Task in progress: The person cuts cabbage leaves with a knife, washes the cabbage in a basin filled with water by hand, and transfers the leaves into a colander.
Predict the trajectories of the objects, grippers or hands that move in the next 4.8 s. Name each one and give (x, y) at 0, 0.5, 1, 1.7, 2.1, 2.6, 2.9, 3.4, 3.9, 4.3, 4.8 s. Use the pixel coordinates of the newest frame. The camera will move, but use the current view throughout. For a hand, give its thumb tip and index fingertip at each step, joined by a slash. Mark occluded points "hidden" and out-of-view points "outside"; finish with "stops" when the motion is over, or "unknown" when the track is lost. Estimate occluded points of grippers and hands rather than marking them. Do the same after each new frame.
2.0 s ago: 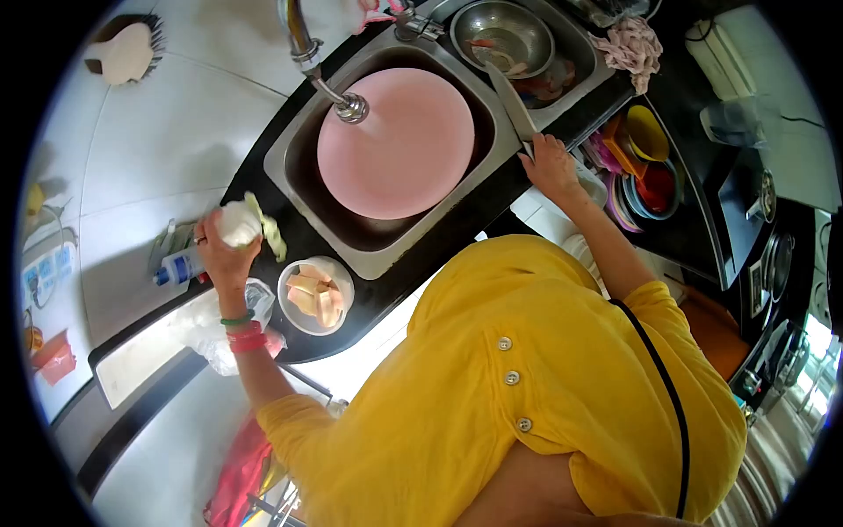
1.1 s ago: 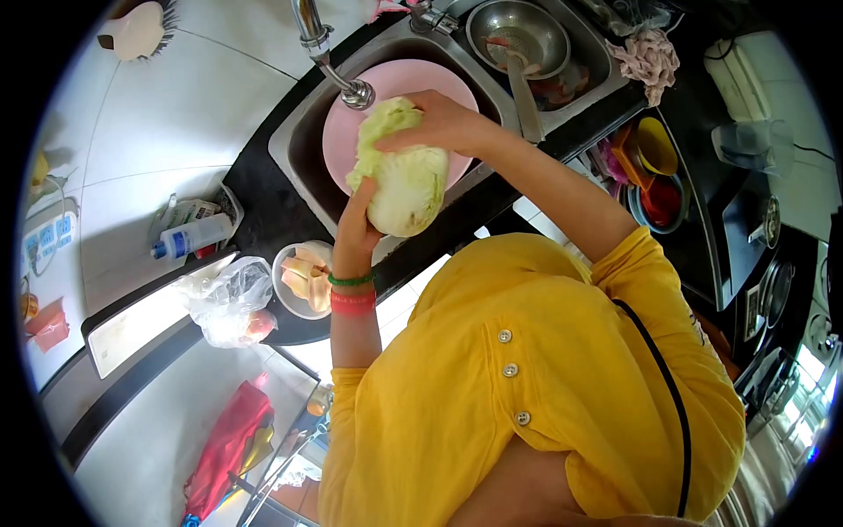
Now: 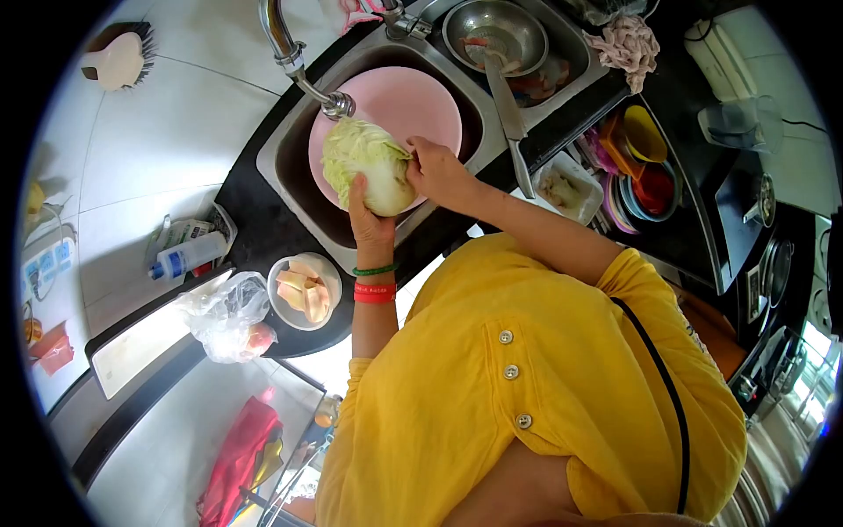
napa cabbage: (370, 166) (369, 186) (374, 178) (372, 163) (378, 165) (387, 167) (396, 176) (393, 176) (380, 173) (339, 176) (365, 157)
loose outer cabbage leaves: hidden (391, 137) (403, 97) (406, 107) (385, 112) (386, 121) (372, 131) (383, 131) (390, 133) (436, 106) (623, 161)
left hand: (360, 177)/(367, 157) (338, 199)/(356, 168) (354, 176)/(374, 153) (371, 157)/(371, 149) (358, 148)/(373, 138) (346, 156)/(364, 145) (352, 144)/(362, 137) (374, 165)/(363, 144) (385, 167)/(366, 153) (298, 187)/(301, 155) (332, 154)/(356, 136)
right hand: (411, 158)/(411, 146) (413, 144)/(405, 141) (400, 155)/(397, 141) (381, 164)/(399, 133) (372, 176)/(391, 140) (382, 162)/(396, 125) (381, 160)/(400, 129) (390, 163)/(393, 135) (391, 160)/(406, 137) (418, 141)/(417, 114) (601, 182)/(611, 163)

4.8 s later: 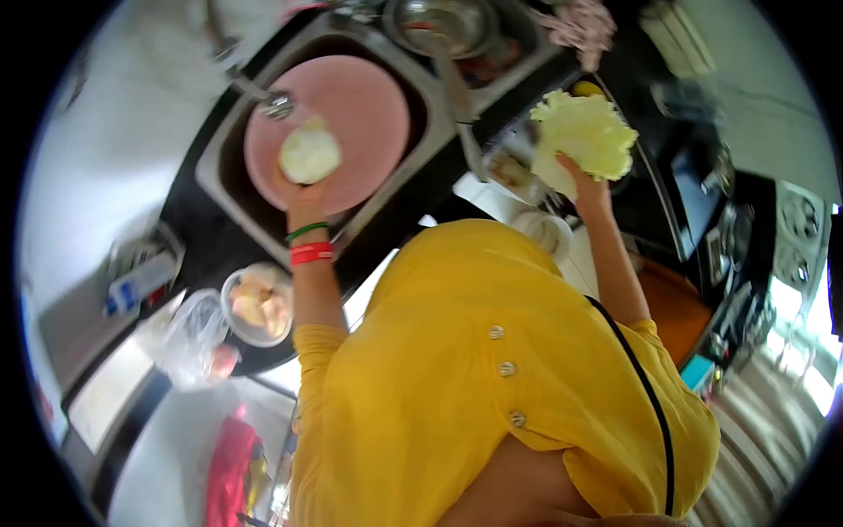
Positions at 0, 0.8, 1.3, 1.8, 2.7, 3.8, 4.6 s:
napa cabbage: (310, 153) (300, 118) (310, 160) (311, 115) (316, 126) (319, 123) (325, 144)
steel kitchen knife: (460, 105) (460, 105) (460, 105) (458, 96) (407, 22) (434, 122) (379, 138)
left hand: (275, 153)/(299, 131) (293, 118)/(303, 111) (299, 156)/(315, 146) (287, 111)/(307, 121) (334, 118)/(302, 110) (321, 109)/(301, 110) (340, 149)/(305, 147)
right hand: (560, 160)/(569, 140) (448, 103)/(441, 113) (284, 109)/(285, 111) (438, 112)/(451, 85) (386, 6)/(381, 20) (436, 156)/(448, 160) (390, 154)/(397, 147)

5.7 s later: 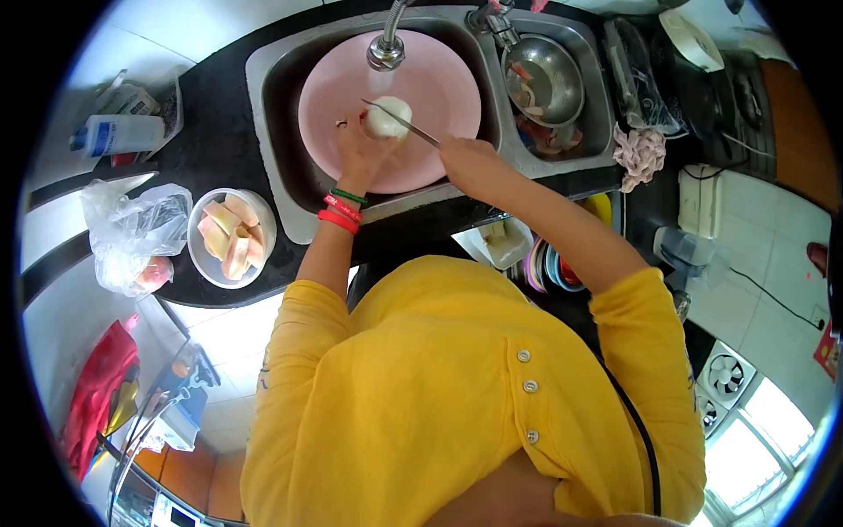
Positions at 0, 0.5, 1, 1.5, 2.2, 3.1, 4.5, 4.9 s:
napa cabbage: (387, 119) (380, 114) (376, 120) (382, 121) (357, 119) (387, 108) (393, 139) (401, 140)
steel kitchen knife: (424, 136) (410, 134) (404, 125) (402, 130) (414, 117) (484, 56) (427, 142) (415, 143)
left hand: (395, 138)/(368, 113) (384, 131)/(358, 110) (365, 104)/(352, 103) (373, 99)/(360, 112) (358, 125)/(329, 98) (372, 79)/(378, 81) (383, 149)/(374, 132) (393, 150)/(384, 132)
right hand: (451, 159)/(449, 158) (424, 163)/(428, 160) (422, 145)/(423, 144) (411, 154)/(416, 152) (427, 146)/(428, 142) (509, 70)/(507, 70) (452, 170)/(447, 166) (436, 165)/(433, 166)

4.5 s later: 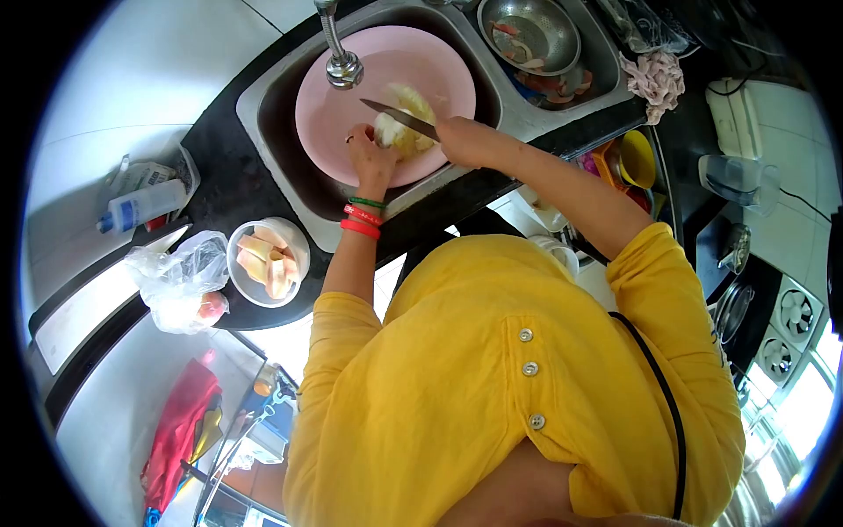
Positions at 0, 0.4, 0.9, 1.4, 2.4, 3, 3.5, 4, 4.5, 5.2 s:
napa cabbage: (394, 132) (401, 131) (391, 132) (372, 134) (407, 106) (436, 108) (394, 125) (455, 129) (522, 110) (565, 99)
steel kitchen knife: (421, 126) (413, 130) (413, 138) (407, 132) (421, 123) (422, 126) (470, 129) (484, 120) (535, 104) (579, 84)
left hand: (387, 144)/(373, 131) (397, 142)/(382, 129) (386, 139)/(366, 128) (369, 123)/(350, 117) (420, 123)/(403, 101) (431, 127)/(436, 95) (380, 100)/(401, 97) (433, 102)/(448, 95) (511, 83)/(520, 85) (560, 79)/(560, 73)
right hand: (454, 146)/(450, 143) (440, 145)/(438, 147) (436, 160)/(437, 160) (433, 153)/(430, 151) (427, 97)/(410, 119) (431, 107)/(413, 123) (475, 148)/(469, 155) (519, 160)/(509, 128) (557, 142)/(562, 131) (584, 107)/(589, 98)

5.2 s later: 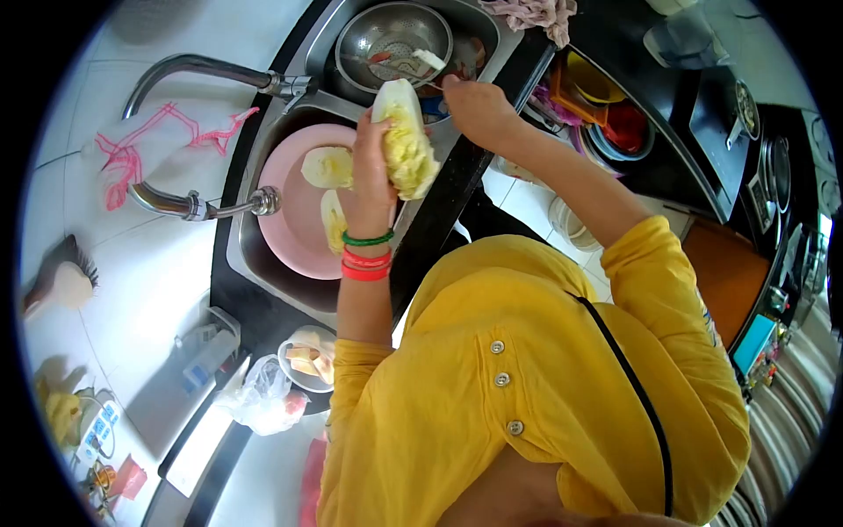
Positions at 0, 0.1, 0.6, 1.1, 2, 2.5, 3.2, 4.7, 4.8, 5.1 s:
napa cabbage: (404, 138) (398, 140) (377, 167) (311, 217) (310, 205) stops
steel kitchen knife: (435, 87) (435, 76) (441, 95) (446, 102) (459, 100) (459, 102) (458, 101) (388, 145) (392, 141) (390, 120)
napa cabbage wedge: (333, 220) (333, 220) (333, 220) (333, 220) (333, 220) (333, 220) (333, 220) (365, 160) (370, 157) (394, 143)
left hand: (389, 122)/(397, 105) (378, 124)/(389, 100) (354, 154)/(358, 117) (311, 228)/(301, 215) outside outside (326, 220)/(319, 221) (359, 153)/(355, 135) (365, 149)/(361, 132) (389, 130)/(385, 120)
right hand: (455, 104)/(454, 92) (464, 99)/(466, 91) (456, 117)/(460, 113) (461, 126)/(467, 123) (461, 114)/(460, 125) (461, 115)/(460, 126) (458, 116)/(458, 128) (434, 160)/(429, 149) (438, 156)/(434, 146) (430, 129)/(431, 122)

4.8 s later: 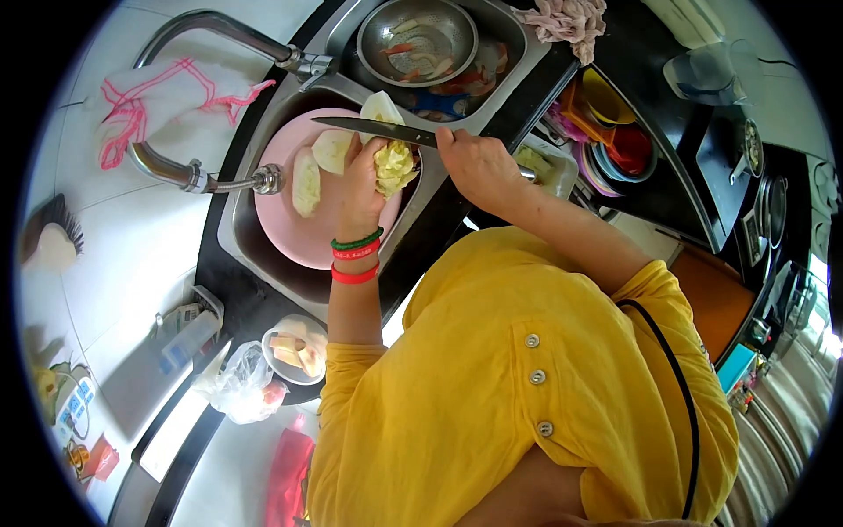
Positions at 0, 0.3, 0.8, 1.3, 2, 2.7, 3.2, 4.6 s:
steel kitchen knife: (414, 134) (412, 113) (420, 104) (454, 86) (443, 122) (370, 194) (370, 201) (371, 188)
napa cabbage half: (333, 150) (333, 150) (333, 150) (333, 150) (353, 168) (350, 198) (329, 213) (302, 203)
napa cabbage wedge: (389, 148) (414, 137) (412, 132) (368, 170) (297, 195) (297, 195) (297, 195) hidden
left hand: (385, 139)/(381, 121) (410, 123)/(406, 112) (403, 114)/(400, 104) (350, 167)/(352, 142) (350, 163)/(335, 161) (348, 203)/(331, 200) (365, 212)/(350, 207) (286, 204)/(274, 196)
right hand: (458, 156)/(456, 145) (452, 128)/(454, 121) (457, 124)/(457, 116) (459, 110)/(465, 101) (459, 140)/(467, 133) (403, 205)/(402, 200) (392, 207)/(401, 210) (390, 208)/(396, 212)

